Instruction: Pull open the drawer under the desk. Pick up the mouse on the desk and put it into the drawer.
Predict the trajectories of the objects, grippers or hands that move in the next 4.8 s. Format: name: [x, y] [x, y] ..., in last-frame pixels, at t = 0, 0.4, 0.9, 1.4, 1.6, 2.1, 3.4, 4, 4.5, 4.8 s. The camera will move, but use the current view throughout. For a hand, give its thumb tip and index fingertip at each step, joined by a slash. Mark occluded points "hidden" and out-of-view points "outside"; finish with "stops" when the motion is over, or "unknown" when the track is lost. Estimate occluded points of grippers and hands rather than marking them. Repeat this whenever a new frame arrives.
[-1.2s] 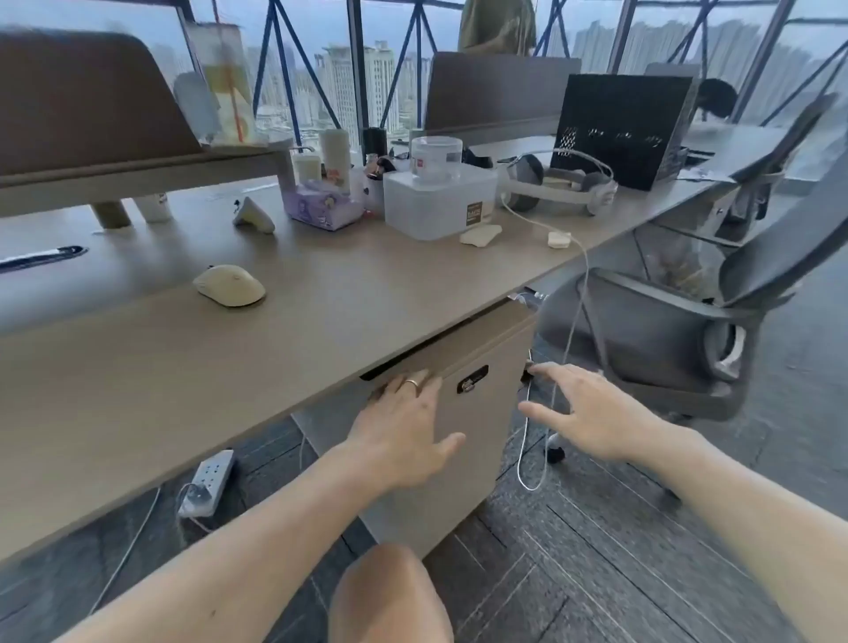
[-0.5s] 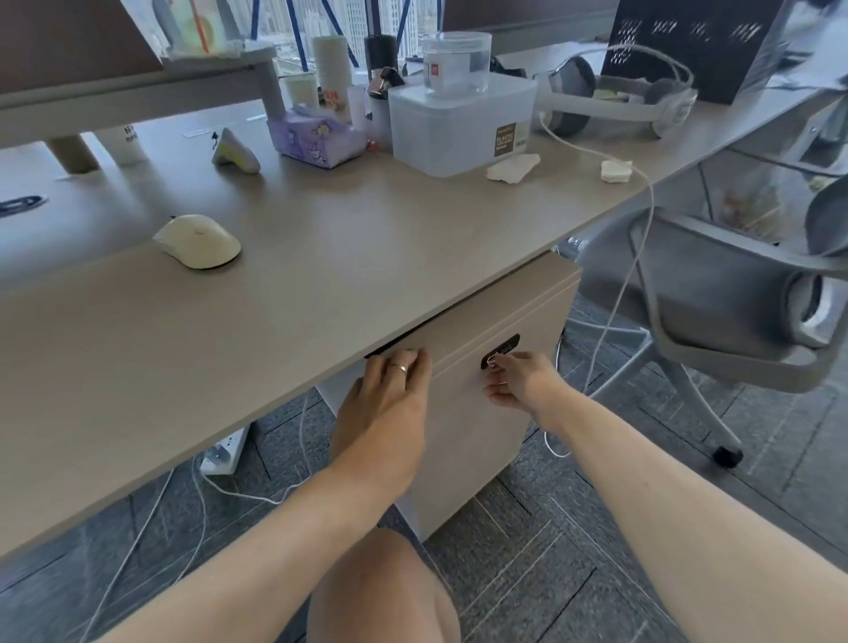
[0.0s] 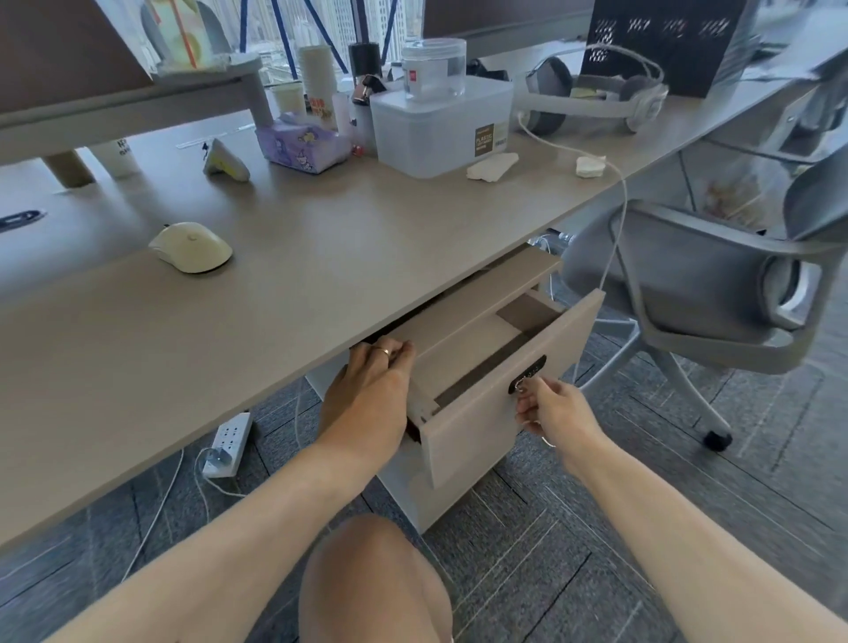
beige wooden drawer with black lock: [501, 378] [539, 418] [547, 423] [545, 433] stops
cream computer mouse: [191, 248] [191, 248] [191, 248] [191, 248] [191, 248] [178, 241] [477, 244] [594, 330] [517, 382] [497, 387]
left hand: [377, 392]/[411, 338] [409, 396]/[406, 344] [435, 400]/[408, 341] [330, 293]/[307, 223] [203, 331]/[175, 281] [174, 337]/[161, 297] [376, 375]/[370, 317] [508, 466]/[443, 339] [510, 466]/[445, 332] [508, 464]/[445, 332]
right hand: [529, 383]/[518, 398] [626, 458]/[606, 474] [663, 483]/[639, 497] [485, 361]/[499, 300] [324, 336]/[338, 279] [162, 267]/[171, 220] [462, 273]/[461, 202] [572, 354]/[605, 283] [514, 401]/[525, 346] [489, 401]/[506, 362]

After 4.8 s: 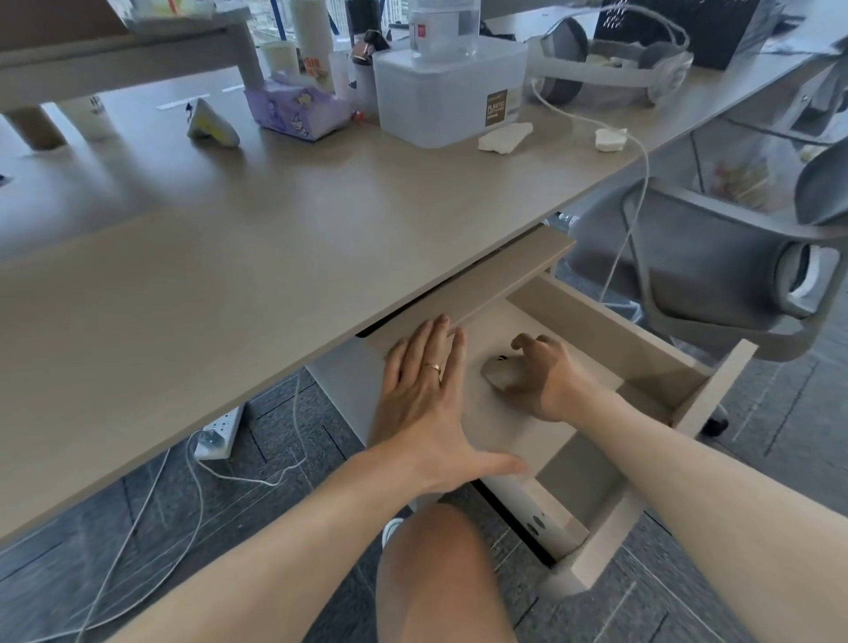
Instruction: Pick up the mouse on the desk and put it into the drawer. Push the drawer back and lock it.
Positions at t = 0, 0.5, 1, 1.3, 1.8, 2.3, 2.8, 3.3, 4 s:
beige wooden drawer with black lock: [583, 444] [583, 444] [583, 444] [583, 444] [583, 444] [594, 439] [534, 383] [492, 353] [475, 341]
cream computer mouse: [506, 374] [513, 375] [512, 369] [525, 377] [525, 377] [525, 377] [525, 377] hidden hidden
left hand: [527, 459]/[459, 317] [531, 461]/[463, 316] [530, 460]/[463, 317] [530, 460]/[460, 316] [534, 463]/[451, 314] [532, 435]/[426, 323] [526, 433]/[434, 324] [427, 385]/[435, 340] [385, 382]/[428, 334]
right hand: [499, 389]/[516, 348] [515, 400]/[520, 344] [525, 388]/[525, 341] [527, 367]/[539, 319] [621, 448]/[656, 372] [628, 440]/[658, 428] [543, 368]/[579, 345] [511, 330]/[518, 297] [493, 324]/[490, 289]

